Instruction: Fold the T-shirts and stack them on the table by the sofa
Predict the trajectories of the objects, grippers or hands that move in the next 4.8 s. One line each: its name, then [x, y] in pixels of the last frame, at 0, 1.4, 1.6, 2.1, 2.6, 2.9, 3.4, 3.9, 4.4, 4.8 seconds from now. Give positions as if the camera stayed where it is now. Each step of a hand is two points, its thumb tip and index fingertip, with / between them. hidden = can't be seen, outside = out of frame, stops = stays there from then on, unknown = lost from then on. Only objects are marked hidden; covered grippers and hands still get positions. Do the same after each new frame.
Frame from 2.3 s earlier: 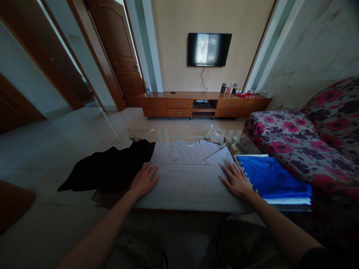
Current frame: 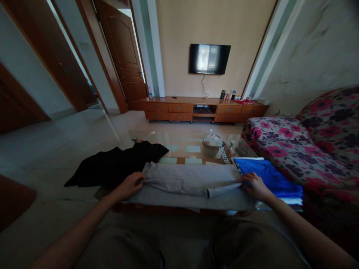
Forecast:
left hand: [141, 182]/[145, 180] [155, 163]/[151, 165] [156, 165]/[152, 168] [154, 158]/[152, 159] [156, 160]/[152, 154] [153, 162]/[151, 153] [154, 161]/[154, 155] [176, 178]/[177, 165] [191, 172]/[191, 161] [184, 171]/[183, 161]
right hand: [245, 184]/[241, 182] [230, 166]/[234, 169] [230, 165]/[234, 170] [233, 164]/[234, 167] [233, 163]/[235, 166] [231, 165]/[235, 166] [231, 166]/[236, 163] [212, 175]/[214, 164] [188, 168]/[189, 158] [194, 170]/[196, 162]

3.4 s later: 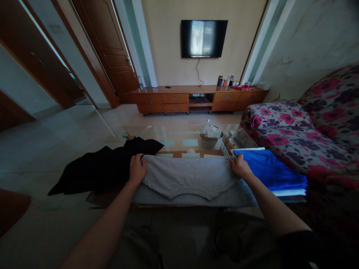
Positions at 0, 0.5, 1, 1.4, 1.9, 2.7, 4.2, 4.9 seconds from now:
left hand: [146, 160]/[146, 155] [172, 178]/[172, 163] [188, 171]/[188, 158] [181, 170]/[179, 158] [162, 167]/[159, 157] [172, 183]/[176, 172] [149, 166]/[145, 159] [142, 171]/[142, 173]
right hand: [232, 160]/[236, 156] [211, 171]/[213, 159] [184, 167]/[185, 155] [191, 168]/[194, 158] [215, 163]/[219, 155] [201, 181]/[201, 168] [222, 165]/[226, 157] [221, 165]/[224, 159]

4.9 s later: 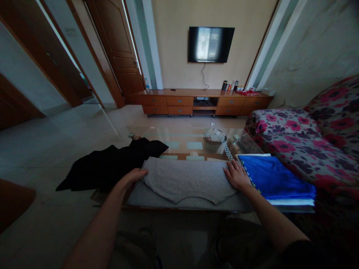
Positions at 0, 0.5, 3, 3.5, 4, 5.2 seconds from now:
grey T-shirt: [191, 184] [198, 185] [194, 181] [198, 183] [198, 184] [204, 182]
left hand: [148, 171]/[147, 174] [168, 163]/[169, 158] unknown
right hand: [226, 170]/[229, 163] [200, 165]/[198, 165] [213, 167]/[210, 167] [221, 174]/[219, 174] [221, 177]/[226, 175] [221, 171]/[221, 156]

